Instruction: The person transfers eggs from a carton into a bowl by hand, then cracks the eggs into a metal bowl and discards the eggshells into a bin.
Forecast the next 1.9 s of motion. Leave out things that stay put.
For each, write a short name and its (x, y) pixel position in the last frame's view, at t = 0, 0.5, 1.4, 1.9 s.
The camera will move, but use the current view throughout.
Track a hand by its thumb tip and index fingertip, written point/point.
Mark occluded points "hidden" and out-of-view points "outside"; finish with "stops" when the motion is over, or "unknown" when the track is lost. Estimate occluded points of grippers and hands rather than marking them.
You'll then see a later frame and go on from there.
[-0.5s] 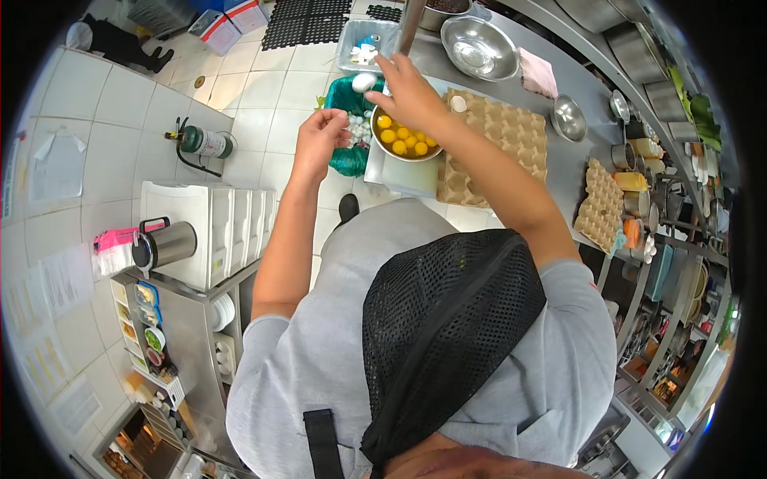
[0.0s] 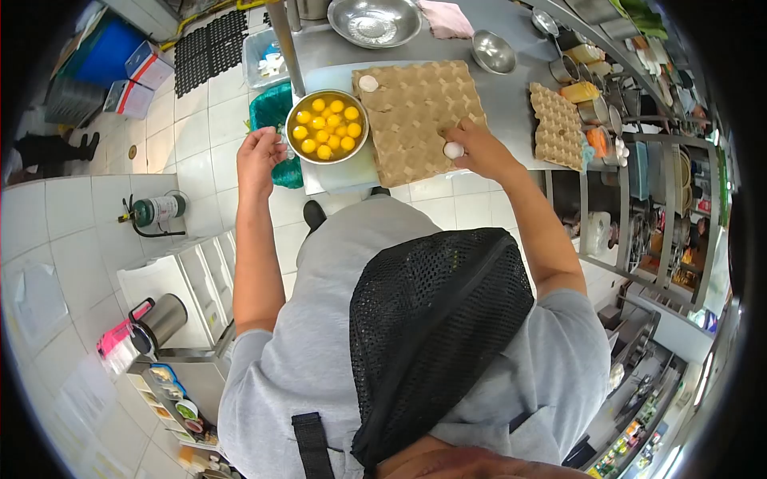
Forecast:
white egg: (453, 150) (375, 51) (317, 116) (242, 88)
left hand: (272, 127)/(274, 128) (247, 141)/(248, 140) (220, 175)/(224, 176) (221, 181)/(224, 181)
right hand: (460, 162)/(454, 140) (374, 37)/(365, 38) (311, 122)/(312, 99) (234, 101)/(235, 78)

